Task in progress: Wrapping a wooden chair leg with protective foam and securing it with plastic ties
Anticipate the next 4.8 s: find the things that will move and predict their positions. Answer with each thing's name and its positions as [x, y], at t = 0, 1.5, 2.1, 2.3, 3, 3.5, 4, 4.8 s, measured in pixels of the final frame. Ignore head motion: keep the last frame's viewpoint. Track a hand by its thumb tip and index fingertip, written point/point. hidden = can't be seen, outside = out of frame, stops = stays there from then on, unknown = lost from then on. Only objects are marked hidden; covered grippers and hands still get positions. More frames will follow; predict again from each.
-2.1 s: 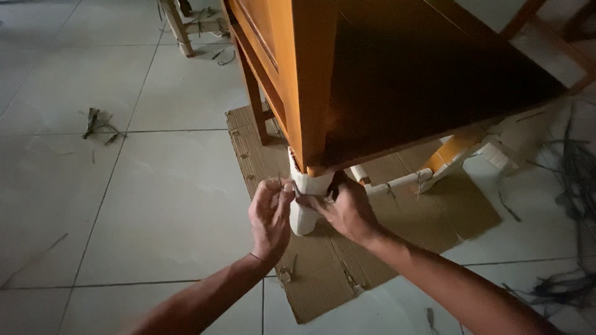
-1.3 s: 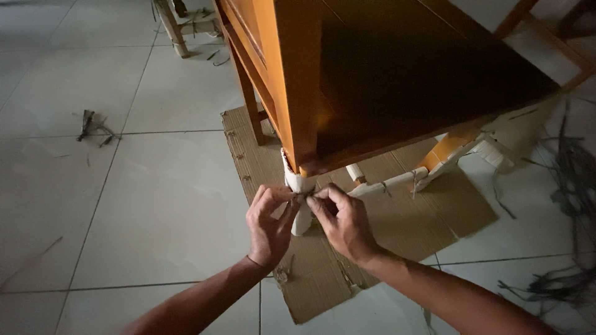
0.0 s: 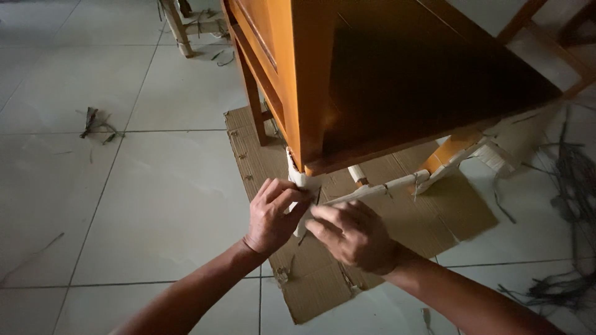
left hand: [307, 197]/[303, 200] [305, 201]/[306, 197] [310, 209]/[308, 204] [303, 203]/[307, 201] [285, 187]/[288, 194] [298, 209]/[300, 216] [288, 190]/[290, 198] [291, 198]/[293, 207]
right hand: [316, 223]/[312, 221] [315, 204]/[312, 209] [314, 203]/[312, 210] [314, 202]/[313, 206] [330, 197]/[328, 196] [332, 197]/[328, 190] [337, 207]/[329, 202] [329, 207]/[317, 204]

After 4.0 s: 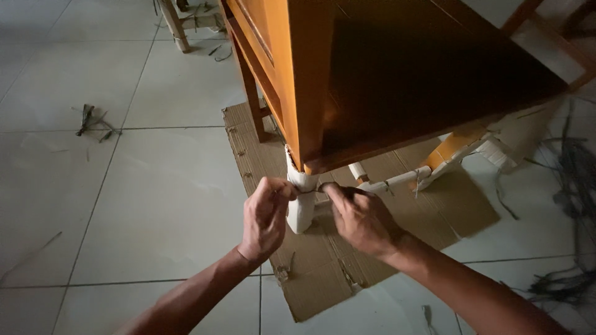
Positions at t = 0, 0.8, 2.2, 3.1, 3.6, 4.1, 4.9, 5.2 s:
left hand: [287, 189]/[289, 197] [290, 197]/[292, 207] [295, 192]/[300, 196] [296, 195]/[301, 197] [295, 197]/[297, 196] [298, 198]/[300, 197] [295, 195]/[298, 194] [292, 191]/[295, 190]
right hand: [337, 206]/[329, 200] [329, 206]/[317, 202] [313, 198]/[311, 198] [314, 197]/[310, 199] [309, 202]/[307, 201] [309, 202]/[307, 202] [308, 201]/[307, 201] [313, 205]/[315, 203]

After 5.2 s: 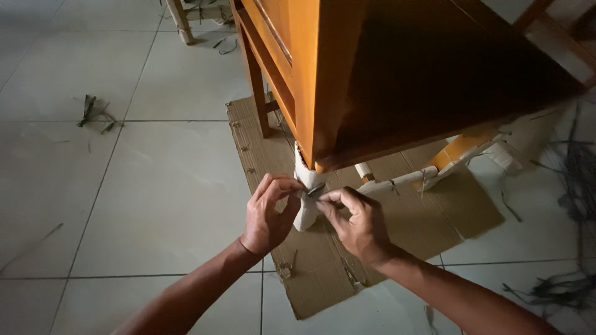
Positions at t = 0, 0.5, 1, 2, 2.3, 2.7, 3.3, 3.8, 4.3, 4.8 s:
left hand: [297, 189]/[301, 189] [284, 182]/[281, 177] [304, 198]/[303, 194] [303, 204]/[303, 205] [291, 198]/[308, 192] [302, 192]/[307, 196] stops
right hand: [318, 204]/[321, 202] [326, 207]/[326, 206] [328, 203]/[320, 203] [320, 199]/[309, 196] [321, 198]/[315, 199] stops

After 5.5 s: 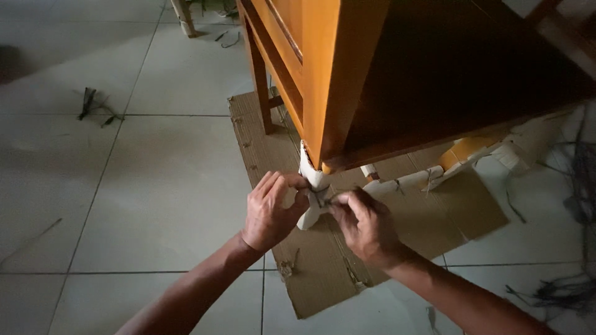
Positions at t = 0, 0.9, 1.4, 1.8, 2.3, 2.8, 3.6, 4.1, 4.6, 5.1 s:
dark plastic tie: [315, 193] [332, 209] stops
dark plastic tie: hidden hidden hidden hidden hidden hidden [507, 298] [507, 308] [506, 274] [454, 254]
left hand: [300, 186]/[304, 186] [371, 279]/[370, 275] [453, 293]/[451, 289] [441, 302]/[442, 291] [437, 305]/[438, 294] [424, 303]/[427, 289] [414, 301]/[417, 291] [408, 303]/[410, 292] [430, 290]/[429, 280] [451, 274]/[451, 269]
right hand: [330, 206]/[333, 207] [377, 259]/[378, 260] [433, 275]/[440, 279] [469, 301]/[469, 299] [488, 318]/[491, 300] [493, 317]/[494, 309] [515, 320]/[521, 301] [513, 321]/[513, 315] [503, 281]/[501, 285] [460, 258]/[456, 262]

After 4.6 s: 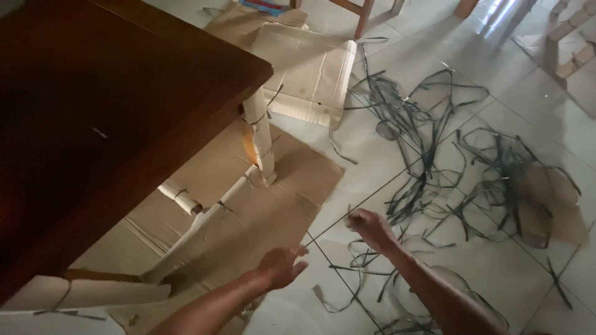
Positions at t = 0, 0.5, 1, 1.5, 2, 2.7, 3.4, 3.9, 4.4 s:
dark plastic tie: [350, 214] [289, 230] [245, 272] [191, 266] [172, 247] [188, 266] [152, 269] [162, 293] [159, 294]
left hand: [302, 264]/[303, 254] [292, 249]/[295, 243] [234, 275]/[237, 280] [172, 292]/[150, 289] [167, 258]/[145, 253] [116, 286]/[111, 250] [122, 283]/[123, 282] [149, 290]/[157, 295] [150, 289]/[157, 296]
right hand: [348, 222]/[352, 225] [289, 233]/[290, 237] [256, 271]/[259, 272] [230, 240]/[237, 242] [169, 245]/[176, 245] [173, 244]/[158, 236] [166, 250]/[168, 248] [169, 288]/[174, 289] [178, 305]/[176, 308]

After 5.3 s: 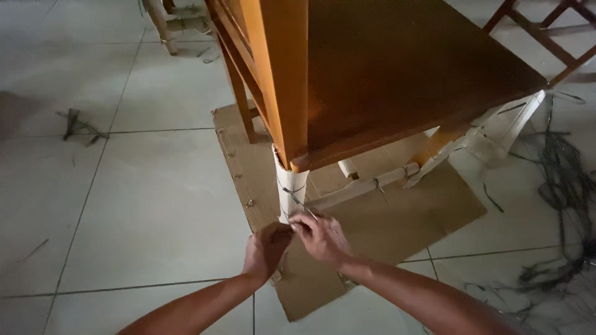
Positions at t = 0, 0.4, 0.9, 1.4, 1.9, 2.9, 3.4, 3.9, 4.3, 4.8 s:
left hand: [288, 235]/[289, 232] [283, 227]/[283, 225] [271, 223]/[283, 224] [285, 217]/[291, 229] [283, 220]/[290, 226] [287, 220]/[287, 228] [284, 224]/[288, 227] [289, 230]/[293, 229] [285, 228]/[289, 230] [277, 210]/[276, 210]

